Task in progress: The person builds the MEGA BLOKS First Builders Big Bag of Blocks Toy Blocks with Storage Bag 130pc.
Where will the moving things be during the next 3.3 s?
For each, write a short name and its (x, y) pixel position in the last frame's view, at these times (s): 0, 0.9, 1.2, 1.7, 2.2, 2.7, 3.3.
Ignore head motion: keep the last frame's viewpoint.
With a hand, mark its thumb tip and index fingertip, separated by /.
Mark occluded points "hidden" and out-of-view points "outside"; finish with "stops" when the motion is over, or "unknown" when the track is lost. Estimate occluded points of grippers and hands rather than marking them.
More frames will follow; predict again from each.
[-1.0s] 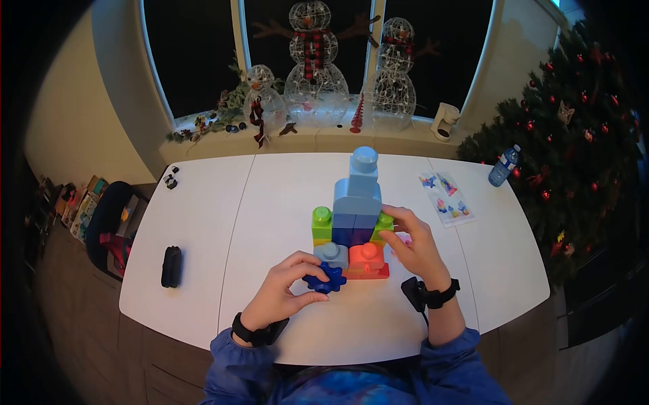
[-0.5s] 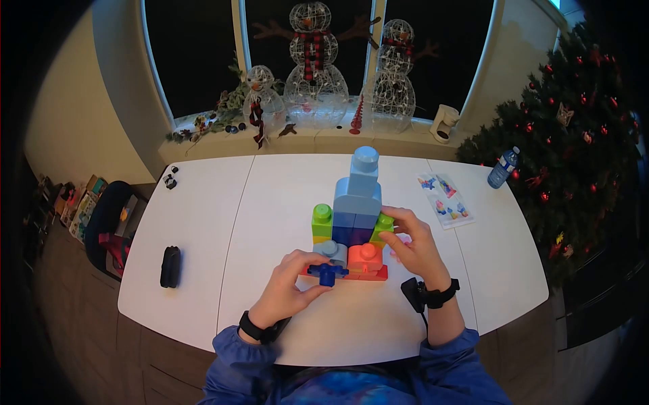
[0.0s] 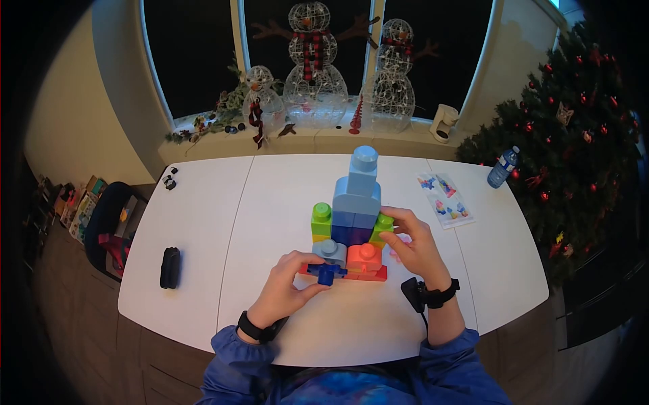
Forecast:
pink gear piece: (400, 248) (400, 248) (400, 248) (408, 262) (366, 277) (365, 271) (368, 269)
left hand: (327, 289)/(319, 261) (327, 284)/(317, 219) (331, 267)/(317, 209) (343, 247)/(347, 228) (341, 248)/(348, 228) (341, 247)/(348, 227) (337, 280)/(309, 213)
right hand: (381, 235)/(380, 210) (381, 236)/(380, 211) (390, 241)/(389, 210) (407, 267)/(417, 259) (367, 289)/(379, 287) (365, 280)/(374, 280) (366, 271)/(389, 215)

